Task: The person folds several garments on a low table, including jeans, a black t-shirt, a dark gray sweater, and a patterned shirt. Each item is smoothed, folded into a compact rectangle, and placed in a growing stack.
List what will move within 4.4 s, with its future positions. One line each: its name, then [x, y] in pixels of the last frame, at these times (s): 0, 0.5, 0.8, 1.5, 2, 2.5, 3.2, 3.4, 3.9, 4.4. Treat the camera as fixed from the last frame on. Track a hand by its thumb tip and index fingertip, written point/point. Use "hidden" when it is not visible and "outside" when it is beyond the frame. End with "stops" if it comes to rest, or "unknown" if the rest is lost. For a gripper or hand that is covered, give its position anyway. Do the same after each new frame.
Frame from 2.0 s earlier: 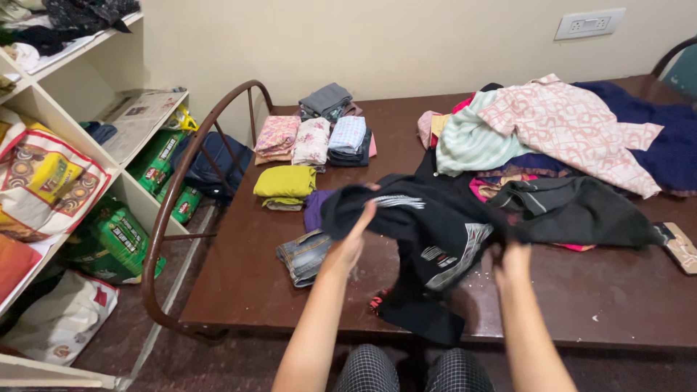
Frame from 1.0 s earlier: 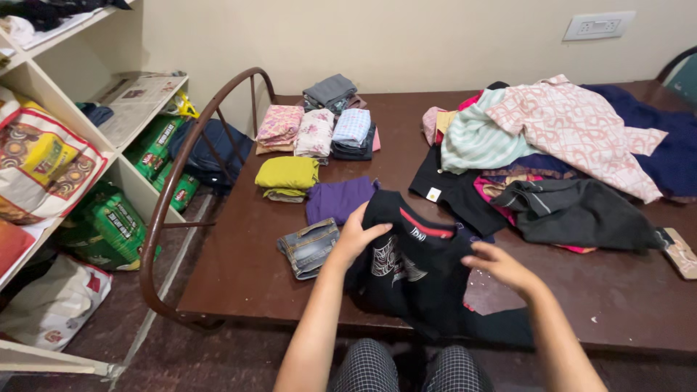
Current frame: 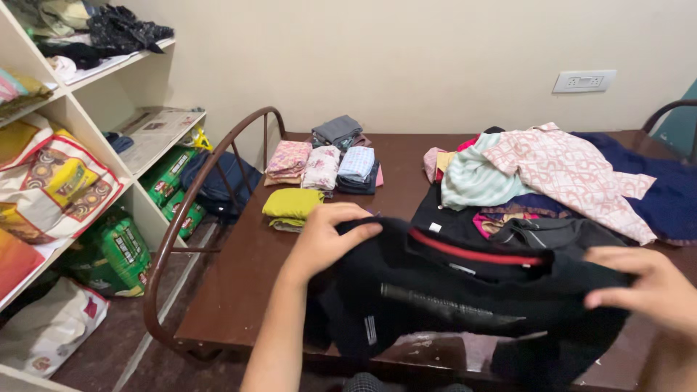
black printed sweatshirt: [457, 299] [438, 305] [428, 330] [426, 224] [440, 209] [440, 264] [479, 230] [446, 261] [435, 290] [436, 297]
left hand: [373, 232]/[370, 225] [401, 235]/[396, 234] [426, 253]/[425, 253] [399, 132]/[400, 127] [425, 127]/[419, 122] [452, 140]/[447, 132] [367, 173]/[380, 170] [338, 251]/[344, 255] [392, 373]/[382, 359] outside/[374, 381]
right hand: [584, 304]/[572, 282] [482, 255]/[480, 254] [444, 269]/[445, 258] [476, 297]/[482, 279] [507, 307]/[503, 289] [462, 332]/[468, 326] outside outside/[429, 380] outside [525, 305]/[546, 315]

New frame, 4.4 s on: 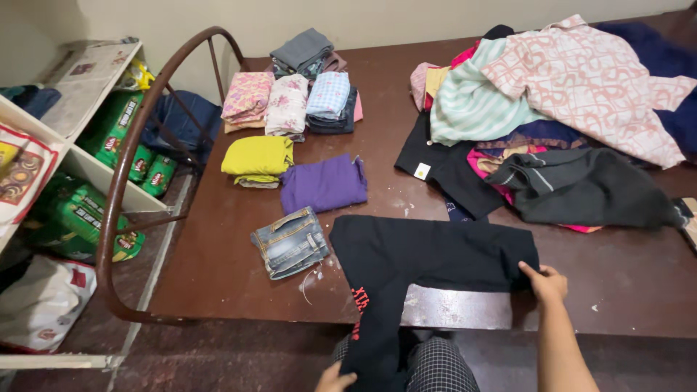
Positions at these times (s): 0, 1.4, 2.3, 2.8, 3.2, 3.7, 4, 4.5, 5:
black printed sweatshirt: [419, 259] [466, 305] [462, 310] [467, 311] [443, 307] [403, 259] [433, 287] [454, 270] [456, 278]
left hand: [358, 372]/[361, 351] [345, 390]/outside outside/[336, 377] outside [201, 333]/[207, 288] [163, 330]/[172, 308] [359, 363]/[364, 358] [378, 263]/[377, 239] [384, 266]/[377, 270]
right hand: [515, 258]/[538, 264] [621, 254]/[621, 255] [608, 263]/[608, 262] [622, 267]/[621, 265] [625, 204]/[627, 192] [577, 230]/[576, 220] [542, 318]/[547, 292] [471, 270]/[477, 254] [528, 281]/[522, 275]

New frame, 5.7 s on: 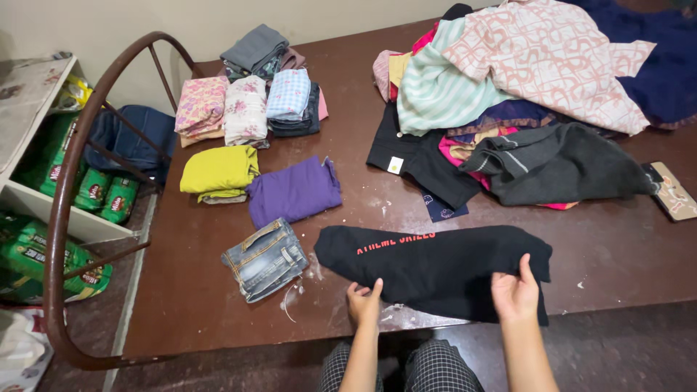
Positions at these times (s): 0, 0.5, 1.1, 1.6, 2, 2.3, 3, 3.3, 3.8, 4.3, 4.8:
black printed sweatshirt: [438, 270] [440, 277] [436, 280] [458, 271] [458, 268] [445, 274] [440, 273] [436, 273] [445, 274] [466, 277] [476, 281]
left hand: [380, 279]/[353, 284] [371, 281]/[365, 288] [367, 280]/[356, 273] [429, 283]/[429, 261] [429, 303]/[415, 262] [377, 298]/[365, 267] [374, 302]/[364, 269] [369, 301]/[354, 272] [391, 295]/[376, 268] [468, 302]/[461, 272] [488, 314]/[487, 283]
right hand: [527, 256]/[515, 246] [521, 270]/[539, 258] [446, 302]/[451, 274] [456, 277]/[459, 259] [461, 271]/[454, 267] [417, 280]/[424, 273] [414, 297]/[405, 269] [398, 283]/[384, 265] [416, 280]/[396, 267] [491, 283]/[481, 278] [502, 286]/[522, 283]

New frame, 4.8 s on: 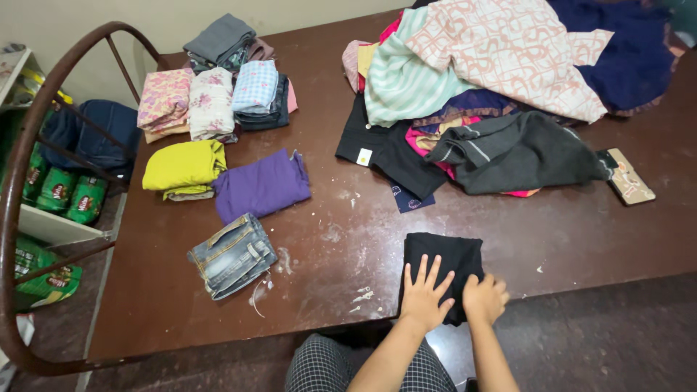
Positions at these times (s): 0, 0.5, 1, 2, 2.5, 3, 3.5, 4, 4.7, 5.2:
black printed sweatshirt: [444, 270] [429, 232] [395, 254] [400, 253] [393, 271] [301, 269] [231, 170] [255, 185] stops
left hand: [454, 302]/[453, 272] [412, 282]/[407, 262] [375, 277]/[362, 275] [379, 270]/[370, 270] [380, 275]/[369, 274] [298, 283]/[291, 273] [226, 195]/[221, 193] [270, 256]/[244, 234] [390, 282]/[364, 250] [400, 278]/[386, 243]
right hand: [470, 275]/[489, 271] [435, 259]/[448, 245] [413, 294]/[412, 287] [430, 270]/[441, 275] [420, 283]/[422, 274] [351, 265]/[349, 250] [295, 165]/[289, 150] [292, 185]/[304, 173] [429, 248]/[443, 225] [468, 179]/[475, 160]

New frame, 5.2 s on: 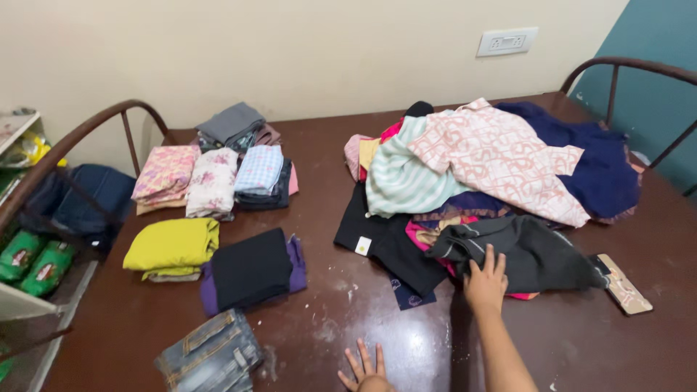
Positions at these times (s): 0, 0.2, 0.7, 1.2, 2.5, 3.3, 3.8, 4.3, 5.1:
dark gray sweater vest: [521, 254] [522, 254] [485, 357] outside outside [367, 387] [365, 385] [369, 387] [373, 348]
left hand: [393, 387]/[377, 340] [376, 374]/[376, 342] outside/[374, 348] outside/[383, 375] outside [330, 365]/[318, 343] [281, 370]/[265, 354] [305, 349]/[311, 324] [245, 324]/[246, 275]
right hand: [465, 276]/[471, 257] [473, 264]/[477, 256] outside outside outside [394, 348]/[409, 339] [441, 368]/[456, 347] [434, 340]/[422, 312] [483, 321]/[478, 270]

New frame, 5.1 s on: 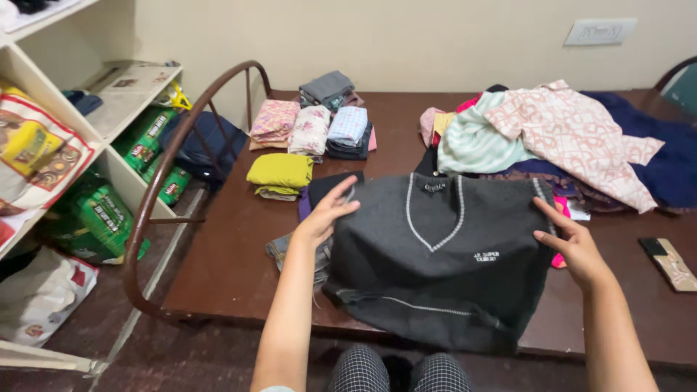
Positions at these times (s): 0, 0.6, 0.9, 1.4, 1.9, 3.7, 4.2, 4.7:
dark gray sweater vest: [436, 261] [438, 272] [439, 284] [438, 276] [462, 279] [531, 208] [472, 270] [471, 277]
left hand: [356, 210]/[356, 182] [335, 211]/[336, 177] [341, 210]/[339, 186] [347, 173]/[335, 170] [465, 162]/[436, 124] [351, 245]/[363, 224] [366, 287]/[355, 270] [357, 274]/[348, 274]
right hand: [534, 238]/[536, 202] [568, 231]/[572, 199] [571, 223]/[579, 196] [559, 198]/[563, 190] [489, 180]/[464, 149] unknown

